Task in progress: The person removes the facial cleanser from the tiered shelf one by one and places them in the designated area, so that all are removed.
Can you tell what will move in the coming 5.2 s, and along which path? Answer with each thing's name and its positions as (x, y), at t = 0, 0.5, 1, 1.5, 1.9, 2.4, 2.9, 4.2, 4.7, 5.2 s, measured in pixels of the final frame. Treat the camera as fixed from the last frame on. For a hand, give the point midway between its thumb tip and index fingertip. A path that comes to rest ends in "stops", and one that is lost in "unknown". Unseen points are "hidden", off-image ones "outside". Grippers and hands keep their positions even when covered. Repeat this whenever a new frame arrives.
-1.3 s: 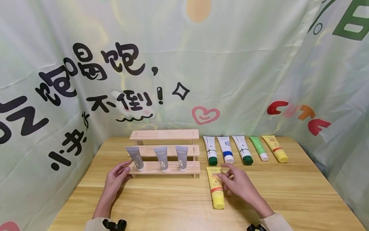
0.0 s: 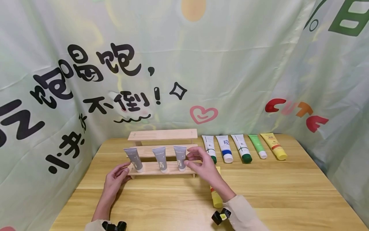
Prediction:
gray facial cleanser tube: (181, 158) (181, 159) (180, 158) (182, 158) (185, 159) (191, 159) (201, 163) (222, 172) (230, 179) (230, 184)
right hand: (189, 157) (185, 159) (184, 160) (185, 159) (188, 159) (195, 160) (205, 164) (228, 167) (236, 173) (235, 177)

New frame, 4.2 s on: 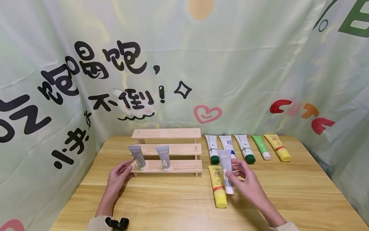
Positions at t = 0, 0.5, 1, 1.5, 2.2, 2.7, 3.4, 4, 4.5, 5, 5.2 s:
gray facial cleanser tube: (227, 171) (235, 178) (236, 184) (237, 183) stops
right hand: (231, 167) (239, 173) (238, 177) (239, 178) (239, 181) (239, 173) (224, 165) (203, 160) (190, 157) (178, 155) (175, 156)

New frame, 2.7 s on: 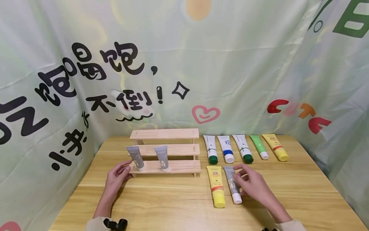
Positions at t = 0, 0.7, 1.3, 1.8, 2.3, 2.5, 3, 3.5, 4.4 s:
right hand: (237, 173) (222, 164) (201, 160) (188, 157) (176, 155) (173, 156) (168, 159) (166, 160) (172, 157)

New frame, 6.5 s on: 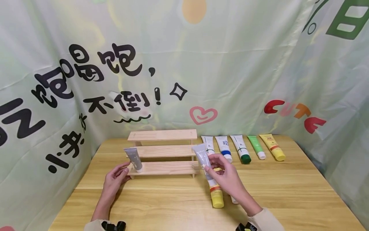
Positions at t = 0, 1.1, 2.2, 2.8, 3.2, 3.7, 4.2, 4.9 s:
gray facial cleanser tube: (206, 165) (228, 172) (246, 179) (251, 183) stops
right hand: (209, 164) (232, 170) (249, 175) (255, 177) (257, 178) (252, 170) (229, 167) (200, 167)

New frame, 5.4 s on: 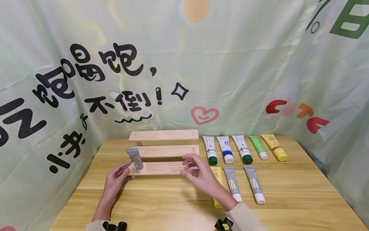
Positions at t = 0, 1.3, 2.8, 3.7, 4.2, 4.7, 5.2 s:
gray facial cleanser tube: (135, 159) (135, 159) (137, 160) (151, 159) (160, 159) (168, 160) (175, 164)
right hand: (184, 166) (145, 160) (141, 161) (156, 160) (163, 159) (172, 160) (179, 161)

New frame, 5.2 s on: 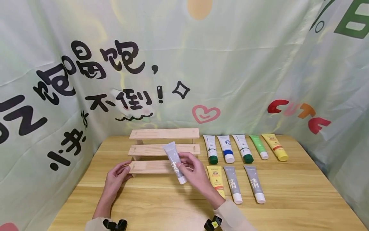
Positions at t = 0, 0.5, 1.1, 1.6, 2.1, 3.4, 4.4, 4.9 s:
gray facial cleanser tube: (175, 163) (185, 164) (201, 168) (214, 172) (231, 169) (260, 167) (272, 177) (275, 181)
right hand: (180, 160) (189, 161) (205, 164) (219, 167) (236, 165) (267, 161) (276, 171) (277, 174)

